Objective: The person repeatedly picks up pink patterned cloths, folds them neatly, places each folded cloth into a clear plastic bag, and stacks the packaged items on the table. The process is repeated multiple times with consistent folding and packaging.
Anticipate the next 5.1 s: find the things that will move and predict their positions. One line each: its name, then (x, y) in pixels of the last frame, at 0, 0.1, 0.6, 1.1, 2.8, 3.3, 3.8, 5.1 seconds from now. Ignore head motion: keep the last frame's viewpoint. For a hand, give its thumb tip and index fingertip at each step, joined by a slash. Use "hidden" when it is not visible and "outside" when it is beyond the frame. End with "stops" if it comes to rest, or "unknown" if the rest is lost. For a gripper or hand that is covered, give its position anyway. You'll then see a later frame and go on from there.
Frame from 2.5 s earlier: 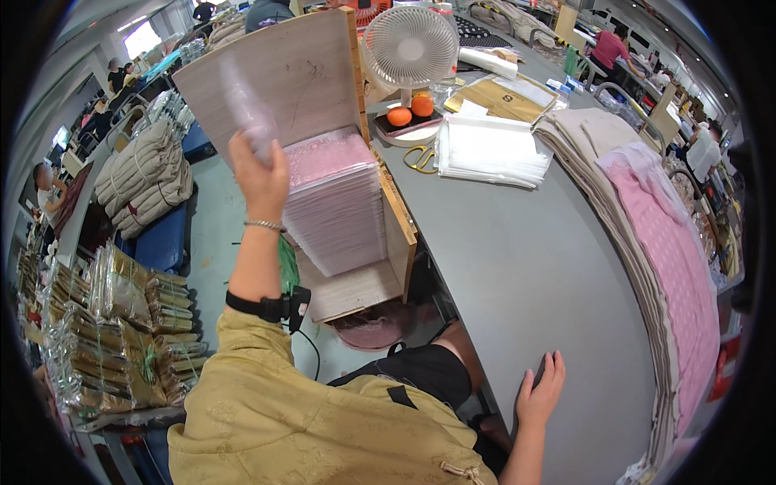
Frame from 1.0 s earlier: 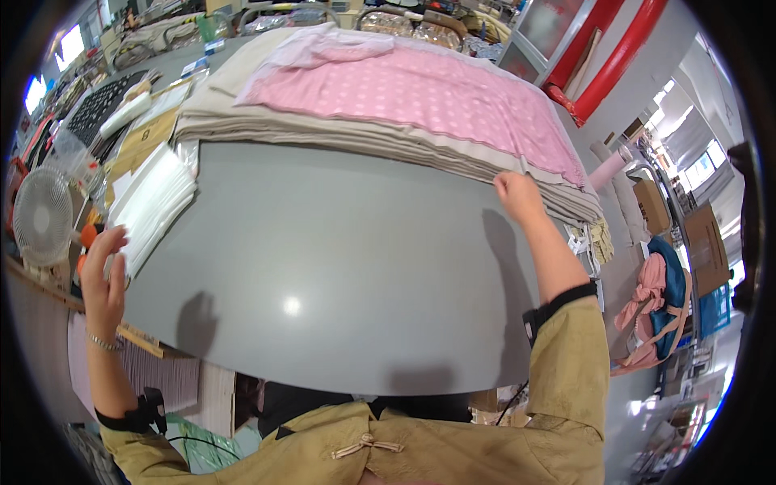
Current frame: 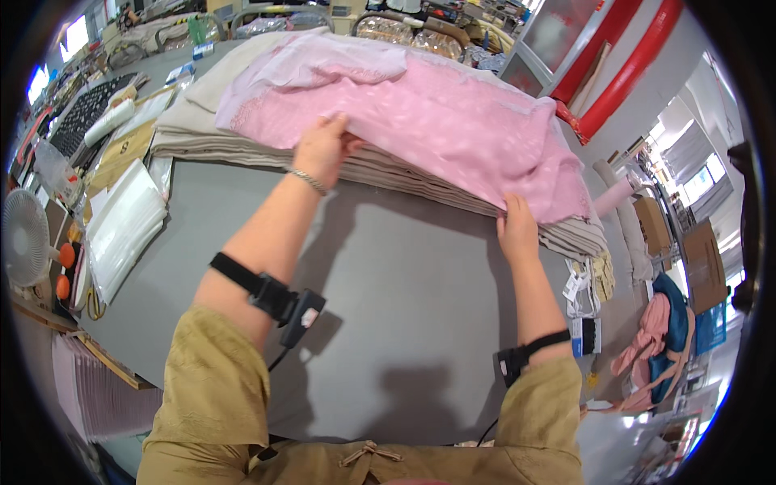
pink polka-dot cloth: (418, 125) (420, 125) (403, 207) (319, 259) (380, 219) (352, 243) (405, 158) (355, 324)
left hand: (343, 115)/(350, 119) (318, 109)/(325, 109) (261, 223)/(274, 212) (160, 265)/(170, 260) unknown
right hand: (509, 213)/(510, 199) (523, 215)/(524, 202) (394, 379)/(392, 368) (443, 220)/(444, 221) unknown

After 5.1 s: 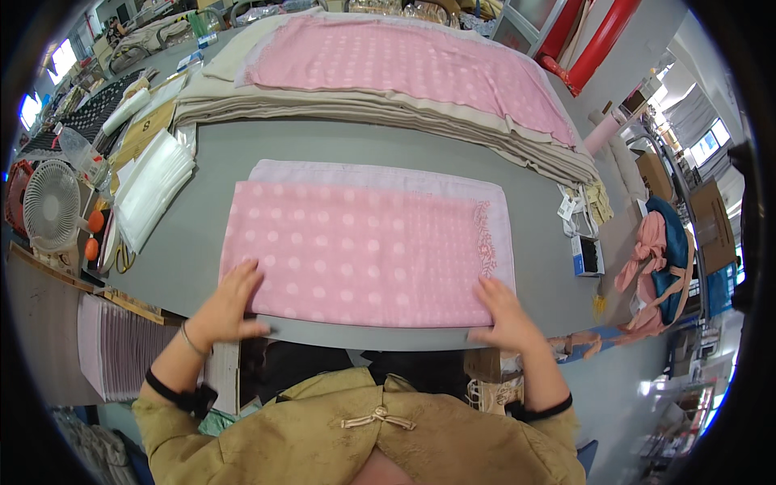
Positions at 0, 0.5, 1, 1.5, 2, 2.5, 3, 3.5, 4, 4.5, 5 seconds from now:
pink polka-dot cloth: (367, 252) (359, 253) (361, 249) (401, 251) (367, 230) (365, 236) (373, 239) (361, 250) (372, 250) (368, 248) (339, 267)
clear plastic bag: hidden hidden hidden hidden hidden hidden hidden (144, 189) (153, 182) (249, 245) (286, 258)
left hand: (265, 323)/(259, 276) (222, 222)/(220, 214) (242, 240)/(242, 234) (337, 251)/(339, 229) (314, 204)/(318, 216) (328, 210)/(324, 191) (370, 278)/(377, 245) (311, 237)/(308, 214) (155, 189)/(157, 186) (293, 276)/(295, 267) (268, 312)/(268, 307)
right hand: (476, 322)/(481, 285) (497, 235)/(503, 227) (498, 254)/(514, 252) (496, 256)/(506, 248) (324, 262)/(318, 222) (424, 274)/(410, 254) (395, 220)/(396, 200) (382, 280)/(375, 238) (398, 278)/(386, 240) (393, 275)/(387, 235) (363, 295)/(357, 260)

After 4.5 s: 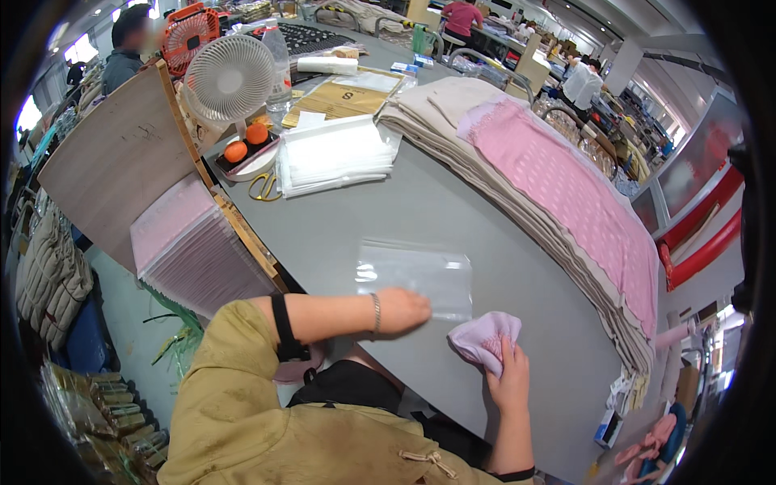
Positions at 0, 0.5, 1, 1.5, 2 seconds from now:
pink polka-dot cloth: (485, 337) (461, 339) (423, 367) (497, 356) (486, 341)
clear plastic bag: (415, 279) (443, 311) (467, 320) (505, 344) (497, 341)
left hand: (415, 321)/(420, 315) (373, 334)/(376, 330) (446, 330)/(452, 315) (458, 397)/(478, 382) (458, 418)/(479, 390)
right hand: (487, 368)/(506, 336) (463, 370)/(477, 342) (440, 390)/(441, 356) (494, 387)/(520, 356) (465, 371)/(498, 350)

